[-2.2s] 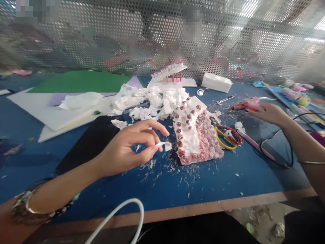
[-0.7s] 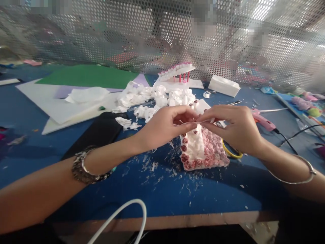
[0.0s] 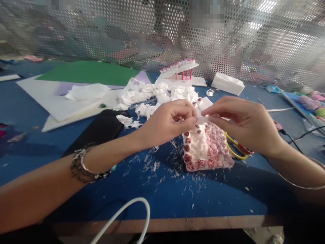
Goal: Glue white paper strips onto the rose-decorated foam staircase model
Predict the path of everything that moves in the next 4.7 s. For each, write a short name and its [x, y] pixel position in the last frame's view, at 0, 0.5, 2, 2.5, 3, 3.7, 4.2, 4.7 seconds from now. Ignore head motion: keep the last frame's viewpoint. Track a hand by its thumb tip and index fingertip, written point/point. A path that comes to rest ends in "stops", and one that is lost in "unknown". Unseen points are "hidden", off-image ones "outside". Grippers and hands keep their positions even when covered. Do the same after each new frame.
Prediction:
white paper strip: [202, 120] [202, 121] [203, 128] [203, 131] [207, 122] [201, 122] [182, 95] [184, 99]
small white paper piece: hidden hidden hidden hidden hidden hidden [210, 141] [202, 138]
left hand: [197, 119]/[186, 130] [203, 125]/[197, 135] [205, 132]/[198, 137] [202, 130]/[194, 139] [204, 126]/[202, 134] [204, 125]/[201, 126] [187, 98]/[184, 104] [184, 98]/[183, 101]
right hand: [211, 121]/[200, 117] [209, 126]/[205, 126] [208, 132]/[204, 131] [211, 129]/[205, 133] [218, 117]/[216, 117] [209, 124]/[207, 128] [208, 137]/[209, 141] unknown

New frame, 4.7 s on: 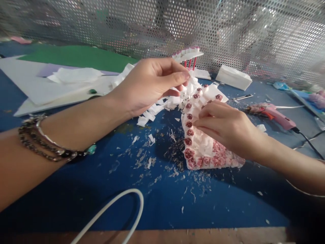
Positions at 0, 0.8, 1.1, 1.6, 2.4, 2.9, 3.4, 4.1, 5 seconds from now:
white paper strip: [189, 79] [196, 86] [196, 87] [196, 87] [197, 90] [196, 89] [196, 90] [196, 91] [198, 94]
small white paper piece: [212, 127] [199, 126] [197, 128] [197, 130] [195, 126] stops
left hand: [189, 77]/[187, 82] [194, 85]/[194, 91] [195, 86]/[195, 91] [194, 87]/[195, 91] [193, 90]/[195, 93] [193, 90]/[195, 93] [193, 90]/[194, 93] [193, 92]/[194, 94] [196, 95]/[196, 95]

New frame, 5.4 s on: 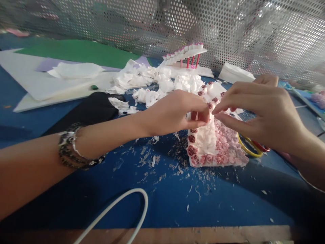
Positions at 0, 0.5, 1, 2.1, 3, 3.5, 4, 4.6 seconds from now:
white paper strip: [210, 118] [209, 117] hidden hidden hidden [204, 141] [195, 118] [196, 119]
left hand: [204, 122]/[204, 124] [204, 123]/[196, 126] [197, 124]/[196, 127] [220, 136]/[210, 134] unknown
right hand: [218, 114]/[218, 117] [220, 115]/[219, 118] [212, 127]/[212, 130] [254, 131]/[253, 133] [257, 149]/[248, 160] [224, 127]/[222, 129] [220, 130]/[213, 129] [220, 131]/[212, 129]

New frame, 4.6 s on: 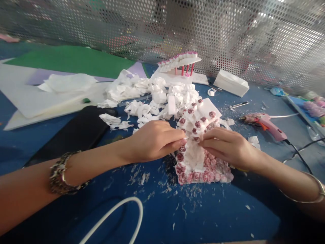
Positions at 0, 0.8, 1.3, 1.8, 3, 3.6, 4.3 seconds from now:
pink hot glue gun: [267, 125] [267, 125] [267, 125] [267, 125] [267, 125] [269, 118] [232, 103]
white paper strip: [185, 138] hidden hidden [181, 133] hidden hidden hidden
right hand: [208, 149]/[201, 146] [210, 147]/[200, 143] [211, 150]/[203, 145] [211, 149]/[203, 145] [290, 130]/[297, 133] [272, 124]/[279, 129] [240, 123]/[252, 95]

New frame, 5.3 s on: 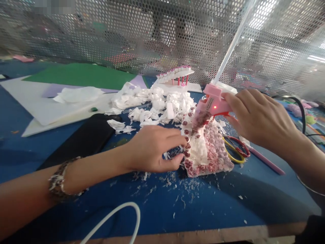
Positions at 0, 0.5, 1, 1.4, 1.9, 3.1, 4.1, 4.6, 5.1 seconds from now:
pink hot glue gun: [211, 106] [210, 104] [210, 104] [208, 105] [212, 104] [208, 105] [207, 103] [261, 98] hidden
white paper strip: [167, 157] [167, 157] [167, 157] [167, 157] [167, 157] [177, 163] [180, 154] [180, 146] [182, 144]
left hand: [179, 152]/[182, 148] [241, 4]/outside outside outside/[239, 25] outside/[218, 39] [173, 164]/[173, 164] [179, 155]/[177, 156] [180, 146]/[176, 152] [181, 142]/[179, 147]
right hand: [229, 114]/[225, 98] [231, 110]/[222, 96] [224, 115]/[224, 90] [228, 110]/[228, 99] [220, 122]/[229, 98] [223, 113]/[225, 102] [222, 112]/[224, 99] [261, 113]/[271, 97] unknown

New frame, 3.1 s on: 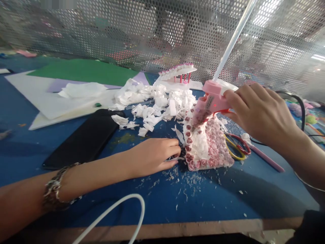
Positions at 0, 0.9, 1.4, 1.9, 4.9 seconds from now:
pink hot glue gun: [211, 102] [210, 100] [264, 96] hidden [264, 122]
white paper strip: [179, 159] [182, 150] [183, 141] [186, 139] hidden
left hand: [175, 159]/[175, 159] [182, 150]/[179, 151] [183, 141]/[178, 147] [185, 137]/[182, 143] unknown
right hand: [226, 110]/[228, 99] [225, 109]/[227, 96] [263, 111]/[274, 95] unknown

